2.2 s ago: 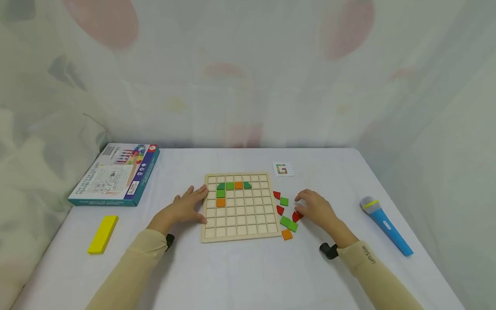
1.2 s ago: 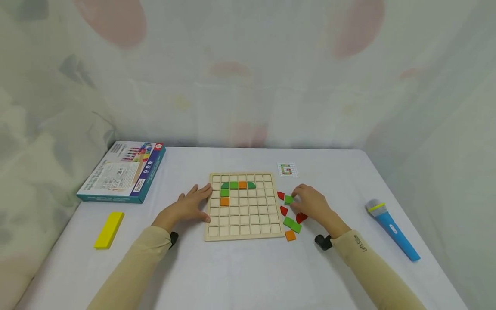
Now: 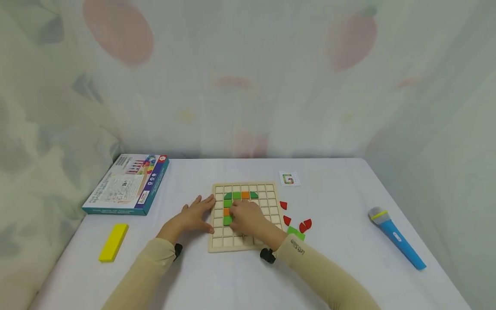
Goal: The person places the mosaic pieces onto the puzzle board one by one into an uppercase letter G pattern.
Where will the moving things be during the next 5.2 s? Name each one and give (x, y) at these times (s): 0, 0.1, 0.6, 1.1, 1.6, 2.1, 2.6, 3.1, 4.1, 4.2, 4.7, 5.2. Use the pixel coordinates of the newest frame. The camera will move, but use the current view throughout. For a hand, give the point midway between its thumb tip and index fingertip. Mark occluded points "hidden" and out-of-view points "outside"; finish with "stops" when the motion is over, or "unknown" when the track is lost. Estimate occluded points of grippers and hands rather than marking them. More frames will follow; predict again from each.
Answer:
red quarter-circle tile: (302, 227) (302, 227) (302, 227) (302, 227) (302, 227) (302, 227) (302, 227) (303, 226) (300, 225) (300, 225) (301, 224) (280, 211)
right hand: (226, 221) (226, 222) (225, 222) (228, 220) (259, 211) (298, 215) (297, 229) (297, 229) (296, 228) (297, 229) (297, 228) (275, 215)

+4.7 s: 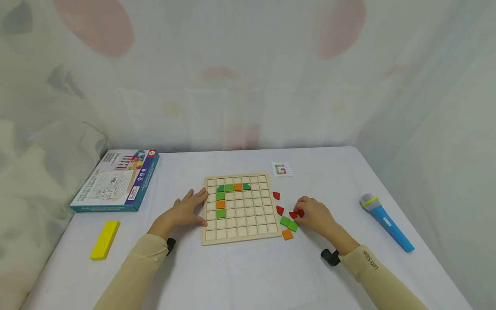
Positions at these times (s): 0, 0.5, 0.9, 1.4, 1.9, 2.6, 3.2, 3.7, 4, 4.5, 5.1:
red quarter-circle tile: (294, 214) (272, 203) (225, 223) stops
light green square tile: (293, 226) (293, 226) (293, 226) (293, 226) (293, 226) (293, 226) (293, 226) (293, 226) (294, 225) (273, 205) (232, 222)
right hand: (290, 219) (268, 207) (220, 224) (217, 226) (216, 226) (230, 211) (290, 206) (288, 228) (290, 229) (269, 209) (228, 224)

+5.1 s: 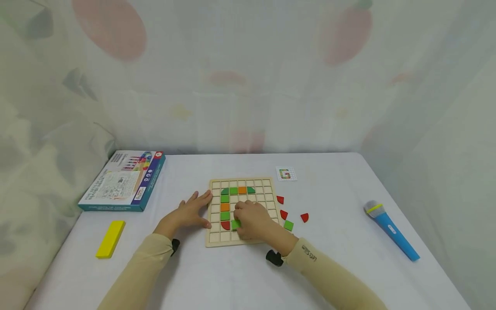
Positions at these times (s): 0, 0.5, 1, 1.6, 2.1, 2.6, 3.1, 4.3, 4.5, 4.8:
orange square tile: (291, 238) (291, 238) (291, 238) (291, 238) (291, 238) (290, 238) (277, 224) (245, 224) stops
right hand: (232, 226) (231, 227) (230, 226) (259, 210) (287, 224) (287, 241) (273, 227) (241, 225) stops

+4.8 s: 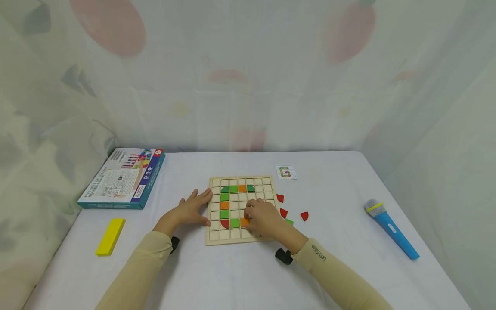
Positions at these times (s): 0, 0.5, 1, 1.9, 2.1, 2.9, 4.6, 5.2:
red quarter-circle tile: (305, 216) (305, 216) (305, 216) (304, 215) (304, 215) (299, 209) (254, 222) (254, 222)
right hand: (241, 224) (255, 216) (296, 212) (301, 220) (301, 220) (294, 214) (255, 222) (283, 218)

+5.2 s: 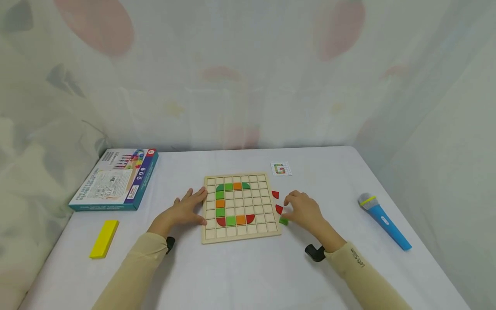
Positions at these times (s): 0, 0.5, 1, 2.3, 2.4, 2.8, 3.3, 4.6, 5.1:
light green square tile: (284, 221) (286, 218) (268, 205) (249, 210) stops
right hand: (278, 214) (282, 221) (264, 209) (245, 212) (245, 212) (252, 204) (280, 199) (278, 210) (280, 212)

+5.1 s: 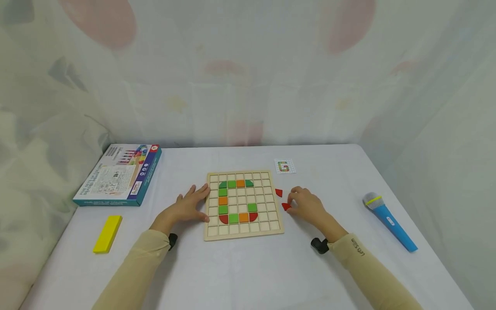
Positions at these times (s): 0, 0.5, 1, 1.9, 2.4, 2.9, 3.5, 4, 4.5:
red quarter-circle tile: (286, 207) (285, 206) (284, 205) (284, 205) (271, 196) (252, 197) stops
right hand: (283, 210) (283, 212) (277, 208) (279, 208) (265, 199) (247, 199) (245, 200) (258, 188) (275, 195)

